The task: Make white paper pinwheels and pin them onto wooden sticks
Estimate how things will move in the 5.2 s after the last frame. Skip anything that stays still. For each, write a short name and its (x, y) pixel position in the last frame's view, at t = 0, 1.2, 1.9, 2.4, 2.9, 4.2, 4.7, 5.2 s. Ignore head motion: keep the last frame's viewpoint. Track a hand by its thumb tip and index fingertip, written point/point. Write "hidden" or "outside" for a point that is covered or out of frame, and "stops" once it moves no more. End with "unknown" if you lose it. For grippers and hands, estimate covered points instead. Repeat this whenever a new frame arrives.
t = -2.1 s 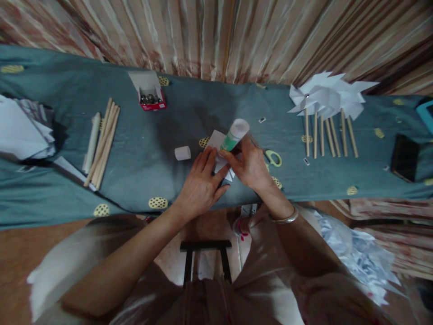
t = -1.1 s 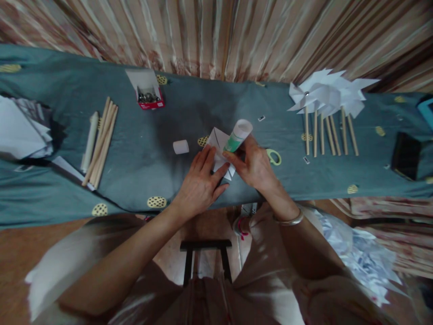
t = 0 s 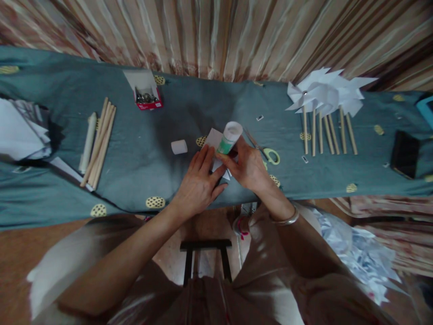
green and white glue stick: (229, 139) (252, 132) (228, 140) (226, 141) (219, 143) (175, 134) (173, 140) (173, 140)
white glue stick cap: (179, 147) (181, 145) (199, 150) (199, 151) (196, 151) hidden (153, 153) (153, 153)
left hand: (226, 185)/(226, 166) (187, 158)/(185, 135) (201, 157)/(201, 144) (202, 159)/(200, 144) (199, 159)/(197, 143) (192, 166)/(190, 147) (218, 173)/(220, 168) (217, 174)/(221, 169)
right hand: (215, 153)/(223, 147) (261, 120)/(246, 134) (239, 133)/(235, 139) (235, 136)/(231, 141) (223, 140)/(221, 142) (235, 164)/(227, 162) (236, 166)/(227, 161) (230, 168)/(223, 165)

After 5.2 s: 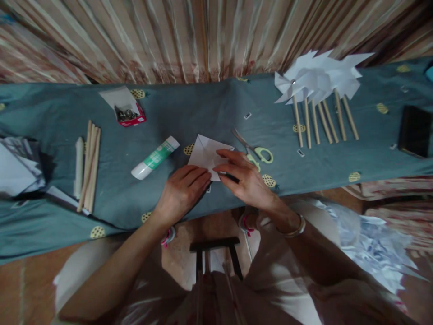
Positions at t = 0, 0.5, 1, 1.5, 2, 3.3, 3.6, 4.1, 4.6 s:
white pinwheel paper: (211, 158) (209, 158) (209, 158) (208, 157) (208, 157) (211, 159) (212, 159) (212, 173) (210, 173)
left hand: (208, 183)/(212, 177) (208, 180)/(211, 174) (208, 180)/(212, 176) (208, 177)/(211, 175) (208, 176)/(211, 174) (208, 176)/(210, 173) (208, 176)/(211, 173) (199, 174)/(202, 172) (212, 197)/(211, 191)
right hand: (220, 175)/(213, 173) (217, 174)/(216, 177) (216, 172)/(216, 175) (218, 172)/(217, 174) (219, 172)/(217, 173) (225, 170)/(210, 159) (225, 154)/(216, 140) (222, 162)/(220, 148) (223, 172)/(224, 160)

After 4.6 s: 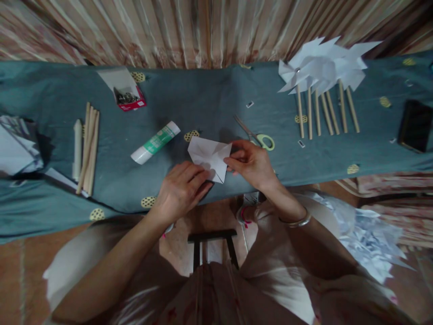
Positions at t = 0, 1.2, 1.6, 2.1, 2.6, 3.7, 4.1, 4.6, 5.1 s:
left hand: (211, 184)/(210, 177) (208, 180)/(210, 174) (206, 180)/(211, 175) (207, 179)/(209, 175) (206, 180)/(211, 176) (207, 178)/(211, 175) (197, 173)/(201, 170) (201, 178)/(199, 170) (207, 176)/(206, 174)
right hand: (223, 160)/(224, 148) (215, 169)/(214, 171) (213, 165)/(212, 169) (214, 165)/(212, 169) (214, 166)/(211, 167) (218, 168)/(204, 164) (229, 150)/(220, 141) (225, 160)/(218, 158) (228, 157)/(220, 156)

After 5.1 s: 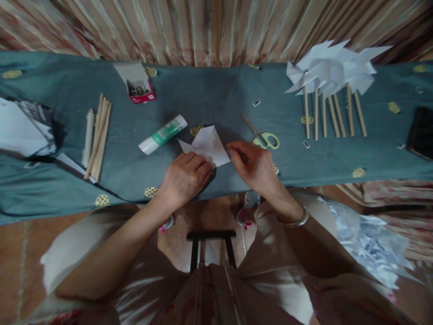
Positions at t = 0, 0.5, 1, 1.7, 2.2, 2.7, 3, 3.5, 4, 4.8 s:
white pinwheel paper: (206, 152) (206, 151) (217, 162) (218, 167) stops
left hand: (211, 170)/(209, 168) (214, 168)/(208, 169) (218, 183)/(216, 185) (214, 192)/(221, 185) (214, 189)/(221, 185) (216, 189)/(221, 185) stops
right hand: (233, 152)/(225, 150) (239, 154)/(229, 150) (236, 176)/(226, 172) (227, 172)/(225, 176) (225, 171)/(225, 176) (224, 170)/(223, 175) (225, 170)/(223, 175) (224, 170)/(223, 175) (224, 170)/(223, 174) (224, 169)/(220, 172)

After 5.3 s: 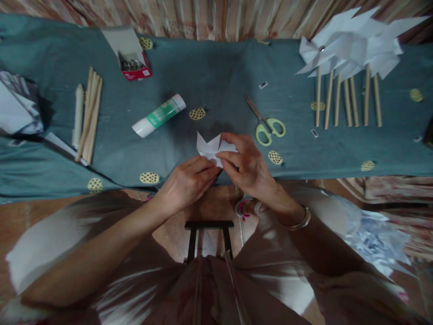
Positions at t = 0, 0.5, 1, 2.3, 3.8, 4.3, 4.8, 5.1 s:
left hand: (217, 176)/(221, 173) (214, 175)/(218, 169) (215, 174)/(219, 169) (202, 159)/(205, 155) (212, 172)/(218, 163) (212, 171)/(217, 168) stops
right hand: (225, 158)/(215, 159) (228, 165)/(212, 162) (233, 161)/(214, 156) (234, 144)/(230, 139) (222, 155)/(217, 158) (220, 156)/(218, 155) (223, 159)/(219, 159) (223, 159)/(218, 162)

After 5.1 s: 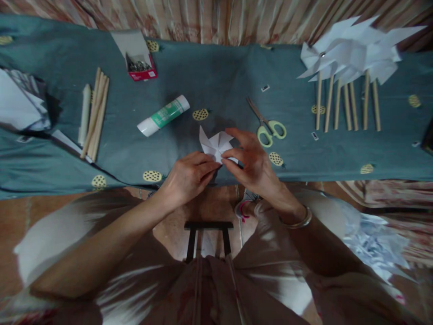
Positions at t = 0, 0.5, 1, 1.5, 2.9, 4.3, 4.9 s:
white pinwheel paper: (218, 149) (217, 149) (216, 149) (217, 150) (216, 149) (218, 147) (206, 129)
left hand: (215, 170)/(221, 166) (214, 169)/(220, 166) (214, 169)/(220, 166) (214, 169)/(220, 166) (215, 169)/(220, 166) (214, 169)/(219, 162) (211, 136)/(206, 131)
right hand: (225, 159)/(219, 162) (225, 158)/(219, 162) (226, 156)/(218, 157) (224, 158)/(216, 157) (227, 157)/(211, 155) (230, 149)/(234, 126) (223, 132)/(227, 101)

